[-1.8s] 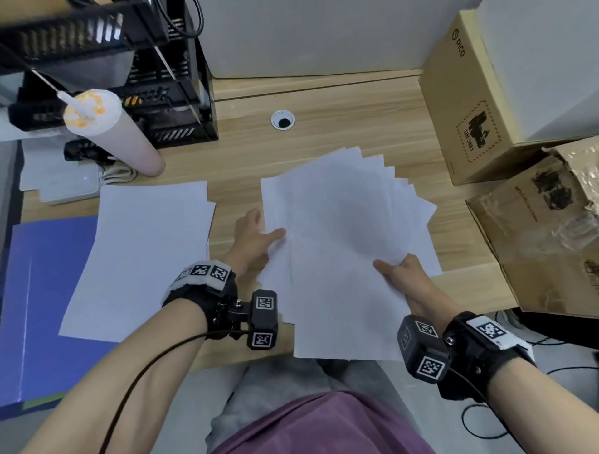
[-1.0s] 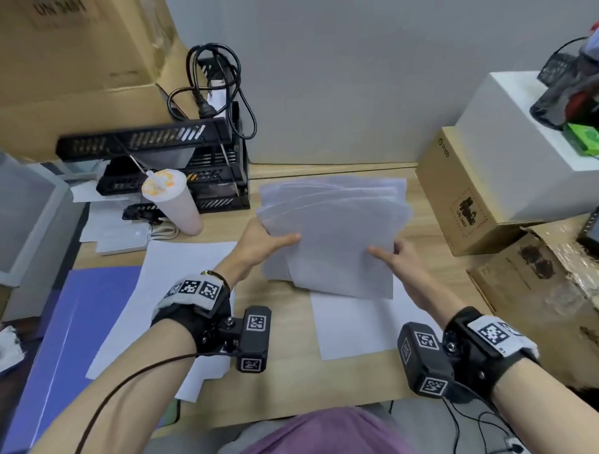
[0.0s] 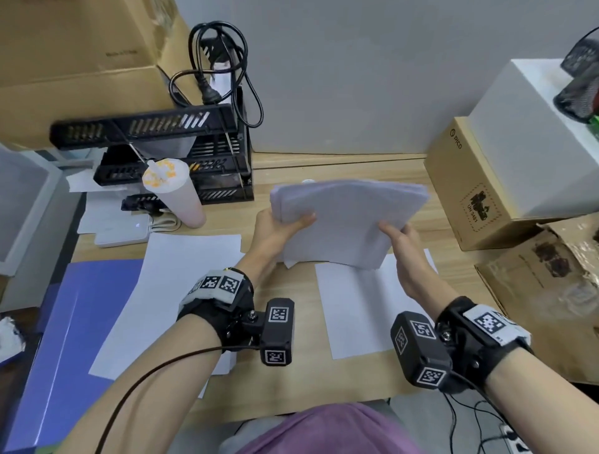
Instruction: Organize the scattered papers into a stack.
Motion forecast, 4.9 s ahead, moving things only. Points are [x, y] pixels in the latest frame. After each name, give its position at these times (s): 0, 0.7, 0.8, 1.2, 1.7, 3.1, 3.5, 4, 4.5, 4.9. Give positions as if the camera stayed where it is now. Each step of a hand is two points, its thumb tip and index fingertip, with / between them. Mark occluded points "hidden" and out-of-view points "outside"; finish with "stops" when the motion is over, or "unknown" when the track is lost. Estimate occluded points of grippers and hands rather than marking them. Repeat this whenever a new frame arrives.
stack of white papers: [346, 221] [345, 223] [340, 219] [344, 196] [337, 216] [207, 303] [190, 305] [196, 295] stops
left hand: [316, 216]/[307, 206] [311, 228]/[305, 211] [308, 220]/[298, 203] [301, 193]/[296, 185] [293, 235]/[297, 216] [155, 308]/[143, 322] [134, 313]/[138, 323] [138, 310]/[124, 320] [153, 287]/[153, 272] [306, 278]/[305, 267]
right hand: [379, 223]/[379, 213] [373, 219]/[375, 206] [375, 217]/[378, 205] [381, 191]/[375, 184] [372, 227]/[364, 212] [249, 311]/[238, 308] [231, 301]/[227, 300] [240, 278]/[233, 281] [281, 262]/[272, 256] [384, 286]/[388, 260]

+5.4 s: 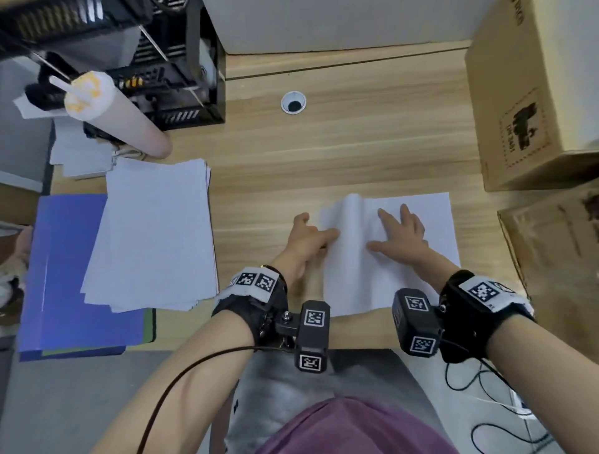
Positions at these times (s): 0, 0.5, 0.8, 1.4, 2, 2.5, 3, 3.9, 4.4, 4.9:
stack of white papers: [154, 234] [154, 234] [154, 234] [154, 234] [154, 234] [147, 243] [181, 262] [337, 31] [320, 148] [334, 153]
single white sheet of paper: [388, 251] [358, 249] [319, 241] [254, 232] [139, 240] hidden hidden hidden hidden hidden
left hand: [337, 233]/[308, 216] [331, 234]/[319, 180] [286, 177]/[269, 145] [222, 216]/[226, 209] [119, 225]/[99, 212] [118, 233]/[119, 228] [148, 250]/[141, 232] [267, 78]/[249, 45] [282, 146]/[264, 125] [292, 171]/[278, 147]
right hand: [367, 244]/[380, 210] [355, 207]/[373, 166] [350, 204]/[342, 199] [298, 212]/[293, 204] [193, 218]/[198, 209] [172, 221]/[186, 218] [221, 238]/[229, 225] [412, 83]/[412, 61] [377, 151]/[371, 129] [393, 167]/[384, 147]

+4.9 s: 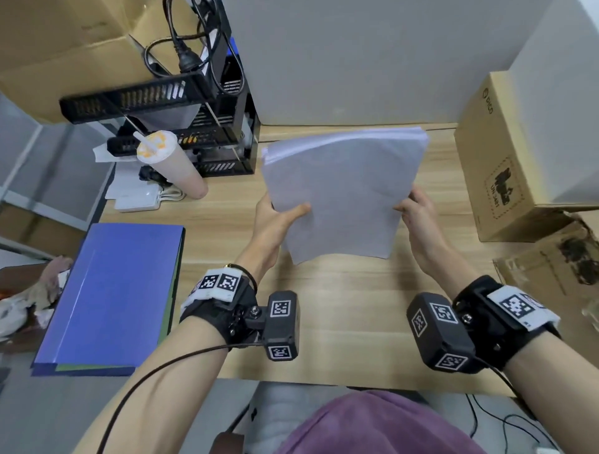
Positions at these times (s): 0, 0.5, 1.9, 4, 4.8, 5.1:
stack of white papers: [344, 195] [343, 205] [363, 134] [327, 213] [320, 207] [296, 233]
left hand: [310, 208]/[299, 190] [295, 223]/[293, 201] [275, 175]/[278, 162] [268, 234]/[271, 229] [294, 242]/[287, 228] [258, 260]/[253, 241]
right hand: [393, 209]/[385, 194] [391, 225]/[380, 206] [403, 161]/[407, 149] [365, 194]/[361, 198] [356, 223]/[357, 215] [384, 228]/[382, 224]

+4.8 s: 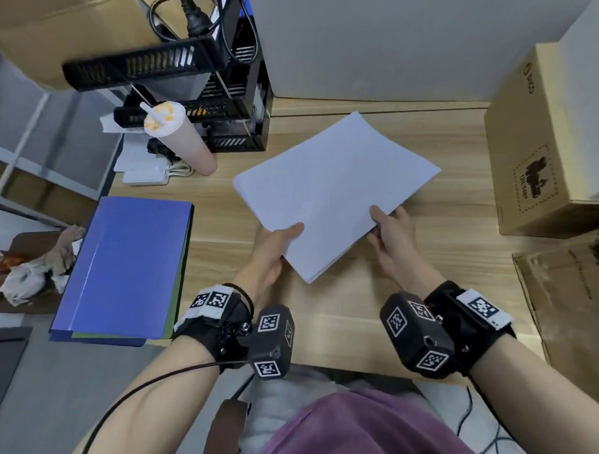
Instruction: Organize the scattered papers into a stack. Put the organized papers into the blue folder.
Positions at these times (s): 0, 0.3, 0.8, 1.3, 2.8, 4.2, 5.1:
stack of white papers: [335, 192] [311, 218] [283, 189] [280, 206] [275, 238] [314, 140] [306, 144]
left hand: [306, 227]/[299, 211] [268, 244]/[263, 223] [241, 198]/[239, 190] [218, 216]/[220, 195] [217, 238]/[229, 240] [273, 189]/[272, 185] [173, 227]/[173, 214]
right hand: [372, 210]/[373, 202] [401, 217]/[399, 213] [335, 200]/[328, 196] [338, 227]/[329, 212] [343, 244]/[334, 239] [345, 174]/[351, 149] [276, 218]/[266, 219]

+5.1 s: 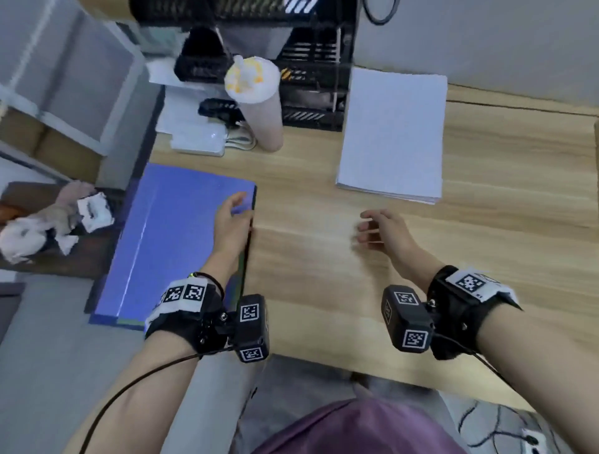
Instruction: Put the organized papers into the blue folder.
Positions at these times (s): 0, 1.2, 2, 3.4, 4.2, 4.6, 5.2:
blue folder: [178, 243] [334, 274] [416, 281] [326, 271] [326, 281] stops
left hand: [248, 211]/[245, 195] [290, 306]/[279, 271] [386, 287]/[372, 279] [253, 264]/[253, 226] [280, 224]/[285, 229] [334, 149]/[345, 149] [356, 164]/[352, 162]
right hand: [373, 217]/[362, 217] [390, 304]/[381, 297] [489, 294]/[480, 294] [372, 287]/[363, 279] [421, 283]/[410, 282] [449, 177]/[445, 172] [431, 176]/[433, 179]

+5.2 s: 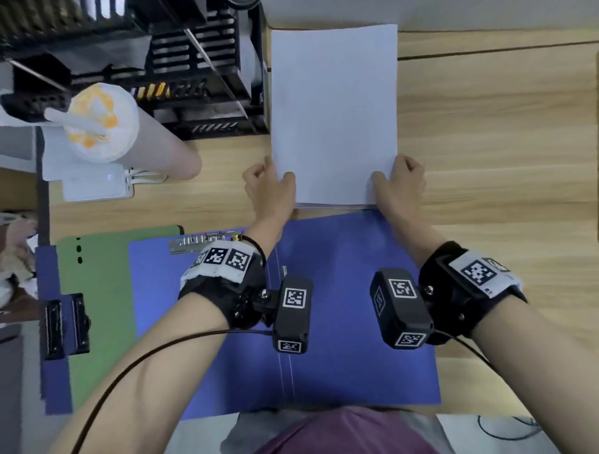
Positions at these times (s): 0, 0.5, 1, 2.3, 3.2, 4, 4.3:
stack of white papers: [334, 116] [333, 116] [346, 105] [238, 313] [394, 315] [357, 309] [357, 309]
left hand: [286, 178]/[284, 172] [287, 173]/[294, 157] [295, 164]/[290, 154] [188, 340]/[183, 302] [282, 296]/[285, 280] [288, 323]/[290, 314] [285, 332]/[284, 321]
right hand: [380, 177]/[385, 175] [376, 162]/[374, 159] [403, 193]/[398, 173] [263, 348]/[260, 319] [428, 323]/[422, 326] [390, 310]/[381, 300] [391, 311]/[382, 297]

